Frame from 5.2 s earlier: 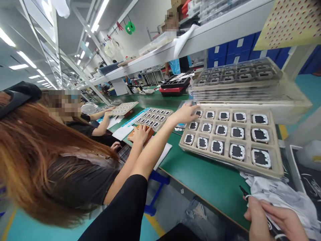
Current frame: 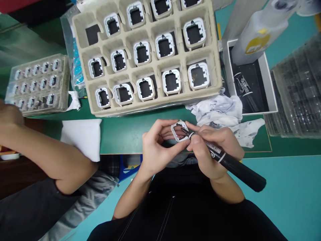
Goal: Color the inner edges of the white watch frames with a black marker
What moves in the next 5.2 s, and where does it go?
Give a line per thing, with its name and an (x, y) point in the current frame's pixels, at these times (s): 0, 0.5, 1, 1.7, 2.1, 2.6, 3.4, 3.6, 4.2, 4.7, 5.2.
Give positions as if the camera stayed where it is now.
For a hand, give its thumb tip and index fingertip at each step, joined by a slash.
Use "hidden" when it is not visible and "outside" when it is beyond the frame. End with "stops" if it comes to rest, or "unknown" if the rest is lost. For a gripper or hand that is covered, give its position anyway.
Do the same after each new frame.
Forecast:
black marker: (226, 160) (239, 167) (241, 170) (245, 175) (244, 174) (232, 158) (221, 157) stops
white watch frame: (180, 131) (82, 69) (87, 26) (90, 31) stops
white watch frame: (112, 25) (112, 25) (112, 25) (111, 16) (66, 78) (181, 127) (182, 130) stops
left hand: (196, 144)/(179, 123) (117, 89)/(83, 51) (99, 35)/(78, 13) outside unknown
right hand: (191, 138)/(195, 143) (213, 142)/(208, 142) unknown

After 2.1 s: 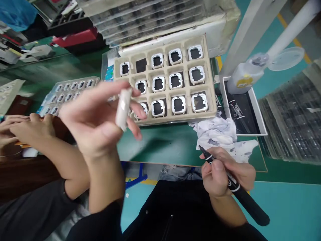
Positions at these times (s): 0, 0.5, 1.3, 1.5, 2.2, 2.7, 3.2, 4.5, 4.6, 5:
black marker: (235, 187) (223, 170) (215, 169) (215, 169) (213, 170) (214, 169) (215, 170) hidden hidden hidden
white watch frame: (124, 108) (182, 141) (183, 143) (184, 144) (183, 144) (184, 144) (183, 143) (128, 63) (129, 63) (133, 64)
left hand: (127, 125)/(121, 83) (189, 151)/(185, 134) (188, 152)/(185, 137) (188, 151)/(186, 138) (187, 151)/(185, 138) (187, 151)/(186, 140) (189, 152)/(185, 137) (140, 65)/(142, 55) (144, 58)/(148, 48) (156, 55)/(143, 52)
right hand: (211, 160)/(212, 168) (198, 149)/(202, 157) (188, 146)/(192, 151) (189, 146)/(191, 151) (187, 146)/(189, 152) (188, 145)/(191, 152) (190, 147)/(193, 155) unknown

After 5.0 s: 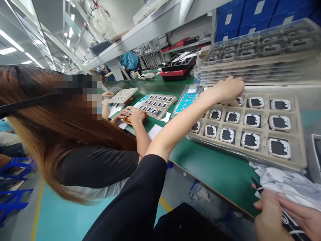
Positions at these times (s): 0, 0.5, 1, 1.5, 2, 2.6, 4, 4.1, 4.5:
black marker: hidden outside (296, 230) (292, 234) (284, 235) (290, 233) outside outside (292, 239)
white watch frame: (211, 100) (217, 103) stops
white watch frame: (237, 101) (231, 144) (241, 181) (239, 182) (240, 182) (239, 182) (237, 173) (241, 139) (238, 97)
left hand: (236, 100)/(230, 98) (235, 154)/(237, 127) (244, 191)/(246, 174) (243, 192)/(244, 175) (240, 186)/(248, 178) (241, 189)/(245, 178) (245, 195)/(244, 159) (246, 154)/(247, 127) (239, 103)/(237, 97)

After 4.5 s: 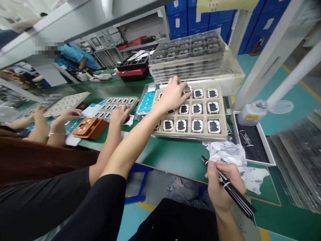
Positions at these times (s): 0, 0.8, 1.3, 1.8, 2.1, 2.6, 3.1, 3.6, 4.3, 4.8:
black marker: (228, 187) (232, 184) (231, 185) (230, 186) (227, 182) (225, 180) (221, 189) (220, 190) (222, 187) (228, 186)
white watch frame: (187, 90) (184, 96) stops
white watch frame: (198, 94) (200, 92) (188, 130) (195, 157) stops
left hand: (189, 95)/(188, 89) (195, 96)/(199, 92) (191, 138)/(195, 119) (198, 166)/(200, 152) (198, 166)/(197, 153) (198, 168)/(196, 155) (197, 166)/(198, 155) (198, 166)/(198, 155) (198, 168)/(198, 155) (203, 173)/(197, 153)

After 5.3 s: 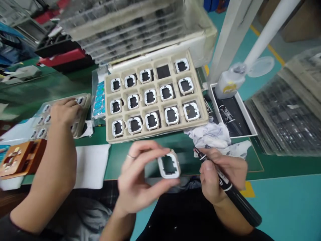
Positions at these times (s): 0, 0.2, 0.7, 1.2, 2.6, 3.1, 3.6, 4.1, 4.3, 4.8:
black marker: (228, 188) (222, 183) (218, 183) (216, 182) (217, 176) (214, 178) (215, 179) (215, 178) (218, 177) (219, 175)
white watch frame: (169, 165) (158, 89) (168, 69) (162, 72) stops
white watch frame: (182, 66) (182, 66) (182, 66) (182, 66) (182, 152) stops
left hand: (179, 176)/(168, 149) (170, 110)/(152, 74) (173, 72)/(168, 56) (185, 46)/(176, 46) (187, 157)/(183, 146) (186, 157)/(183, 146) (186, 158)/(184, 147) (188, 159)/(183, 147) (191, 160)/(183, 145) (193, 161)/(184, 145)
right hand: (204, 161)/(212, 161) (199, 160)/(206, 161) (195, 159)/(201, 160) (195, 157)/(201, 159) (188, 155)/(193, 162) (186, 155)/(190, 161) (186, 155)/(190, 164) (187, 156)/(191, 161) (190, 156)/(195, 165) (191, 156)/(198, 162)

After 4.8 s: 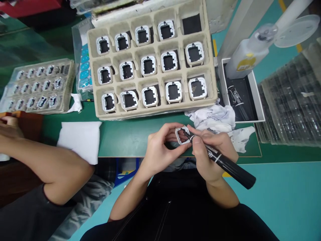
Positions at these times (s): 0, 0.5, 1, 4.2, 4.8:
black marker: (221, 159) (217, 159) (218, 161) (212, 162) (218, 162)
beige compartment tray: (151, 64) (151, 64) (151, 64) hidden (140, 54)
white watch frame: (103, 45) (103, 45) (103, 45) hidden outside
white watch frame: (122, 42) (122, 42) (122, 42) hidden outside
white watch frame: (142, 35) (142, 35) (142, 35) hidden outside
white watch frame: (166, 30) (166, 30) (166, 30) hidden outside
right hand: (192, 139)/(199, 145) (188, 137)/(194, 143) (189, 137)/(194, 145) (197, 142)/(199, 149) (201, 139)/(201, 147)

